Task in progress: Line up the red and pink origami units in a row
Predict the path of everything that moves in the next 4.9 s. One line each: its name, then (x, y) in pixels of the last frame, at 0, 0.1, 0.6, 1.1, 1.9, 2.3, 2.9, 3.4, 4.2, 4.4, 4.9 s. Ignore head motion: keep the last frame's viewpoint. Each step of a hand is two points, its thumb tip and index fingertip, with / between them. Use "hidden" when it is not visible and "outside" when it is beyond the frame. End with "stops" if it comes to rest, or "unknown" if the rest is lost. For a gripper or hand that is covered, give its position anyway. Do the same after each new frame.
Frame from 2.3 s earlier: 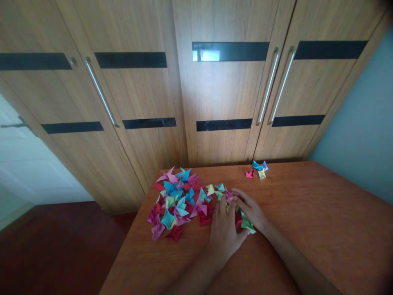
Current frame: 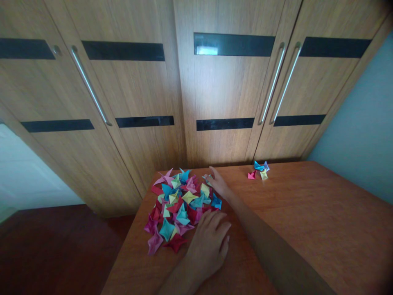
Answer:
blue origami unit: hidden hidden hidden hidden hidden hidden (151, 225) (124, 260) (157, 251) stops
small bunch of blue, pink, yellow and lilac origami units: (260, 170) (260, 170) (260, 170) (254, 170) (227, 194) (219, 196) (192, 204) hidden hidden hidden hidden
left hand: (224, 238)/(234, 227) (225, 238)/(234, 228) (227, 240)/(237, 230) (229, 240)/(237, 234) (227, 241)/(234, 236) (226, 240)/(233, 239) (225, 243)/(232, 243) (215, 232)/(224, 225) (169, 239)/(162, 220) (171, 239)/(167, 218) (220, 263)/(230, 250)
right hand: (206, 175)/(208, 166) (206, 172)/(205, 166) (251, 159)/(252, 153) (254, 167)/(254, 165) (227, 198)/(222, 190) (218, 195)/(215, 192) (206, 183)/(201, 183) unknown

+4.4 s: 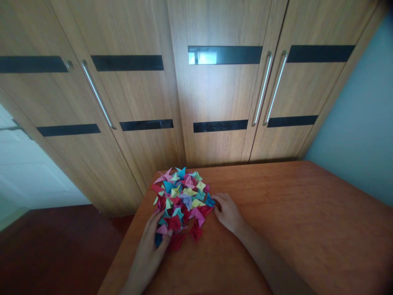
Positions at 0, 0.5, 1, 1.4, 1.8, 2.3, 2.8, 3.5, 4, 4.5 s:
left hand: (168, 229)/(165, 212) (209, 248)/(219, 237) (243, 232)/(241, 242) (242, 234)/(242, 242) (242, 236)/(242, 243) (244, 240)/(244, 247) (243, 241)/(242, 247) (243, 242)/(242, 249) (244, 243)/(244, 249) (243, 244)/(246, 248)
right hand: (217, 207)/(210, 199) (222, 202)/(215, 193) (223, 201)/(217, 198) (221, 203)/(215, 200) (221, 204)/(215, 201) (222, 203)/(216, 200) stops

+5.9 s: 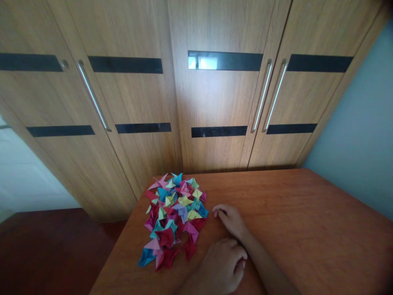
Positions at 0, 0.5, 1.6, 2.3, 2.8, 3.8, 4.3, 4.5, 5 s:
red origami unit: (166, 238) (166, 238) (166, 238) (166, 238) (168, 237) (213, 207) (213, 178) stops
left hand: (241, 263)/(247, 265) (241, 261)/(247, 264) (241, 266)/(245, 268) (151, 241)/(159, 227) (159, 239)/(165, 230) (207, 212)/(211, 211) (210, 181)/(212, 181) (209, 175)/(211, 175) (211, 177)/(211, 178)
right hand: (219, 211)/(212, 214) (220, 212)/(213, 213) (220, 212)/(213, 214) (221, 212)/(214, 213) (221, 212)/(215, 213) (222, 203)/(217, 203) (221, 202)/(218, 204) (220, 207)/(216, 209) (220, 206)/(216, 209)

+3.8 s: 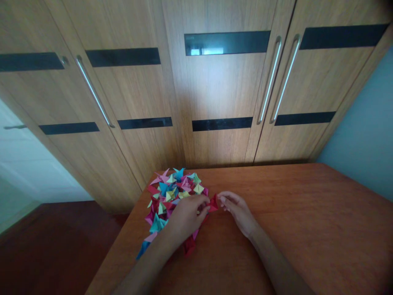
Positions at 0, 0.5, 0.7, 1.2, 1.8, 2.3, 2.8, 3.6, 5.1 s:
red origami unit: (213, 203) (215, 173) (213, 170) stops
red origami unit: (166, 254) (166, 254) (166, 254) (166, 254) (166, 254) (166, 254) (166, 254) (166, 254) (219, 179)
left hand: (206, 208)/(211, 208) (211, 176)/(213, 176) (211, 170)/(213, 170) (213, 172)/(214, 173) (214, 172)/(215, 171) (208, 196)/(212, 188) (156, 263)/(161, 251) (150, 272)/(157, 262) (215, 184)/(216, 184)
right hand: (222, 199)/(218, 199) (223, 198)/(220, 200) (222, 203)/(218, 205) (221, 202)/(218, 205) (221, 202)/(218, 205) (220, 204)/(217, 207) (219, 208)/(215, 211) (219, 207)/(215, 210) (222, 197)/(218, 198)

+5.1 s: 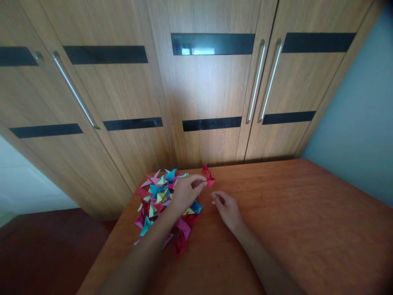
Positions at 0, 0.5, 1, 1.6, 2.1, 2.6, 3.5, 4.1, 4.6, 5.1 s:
red origami unit: (209, 179) (216, 168) stops
red origami unit: (181, 244) (181, 244) (181, 244) (181, 244) (181, 244) (181, 244) (184, 242) (205, 217) (223, 162) (225, 167)
left hand: (206, 184)/(207, 184) (217, 168)/(217, 169) (216, 169)/(217, 170) (215, 169)/(216, 168) (199, 177)/(200, 175) (167, 250)/(172, 240) (172, 257)/(179, 250) (196, 225)/(203, 221) (220, 167)/(222, 168) (223, 167)/(224, 170)
right hand: (213, 196)/(209, 197) (209, 206)/(203, 209) (209, 207)/(203, 209) (209, 206)/(203, 208) (208, 207)/(203, 209) (207, 212)/(201, 213) (201, 213)/(197, 211) (211, 203)/(208, 206) (213, 201)/(209, 204) (214, 201)/(209, 203)

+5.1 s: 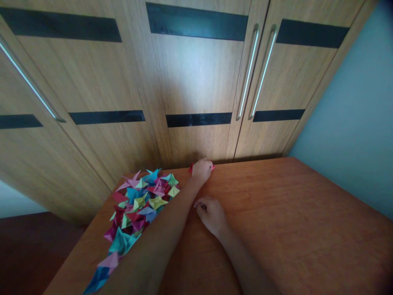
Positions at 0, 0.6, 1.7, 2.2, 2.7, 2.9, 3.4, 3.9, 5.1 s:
red origami unit: (174, 227) (174, 227) (174, 227) (174, 227) (176, 225) (178, 227) (186, 226) (192, 227) (189, 216)
left hand: (211, 167)/(211, 170) (212, 169)/(212, 169) (194, 196)/(196, 191) (161, 261)/(172, 256) (154, 251)/(160, 235) (162, 247)/(169, 230) (172, 240)/(182, 230) (180, 237)/(187, 237) (178, 227)/(185, 225)
right hand: (199, 206)/(194, 209) (199, 206)/(194, 210) (198, 208)/(193, 212) (183, 229)/(181, 227) (182, 223)/(182, 222) (184, 223)/(184, 222) (190, 218)/(190, 218) (194, 219)/(194, 219) (204, 182)/(206, 176)

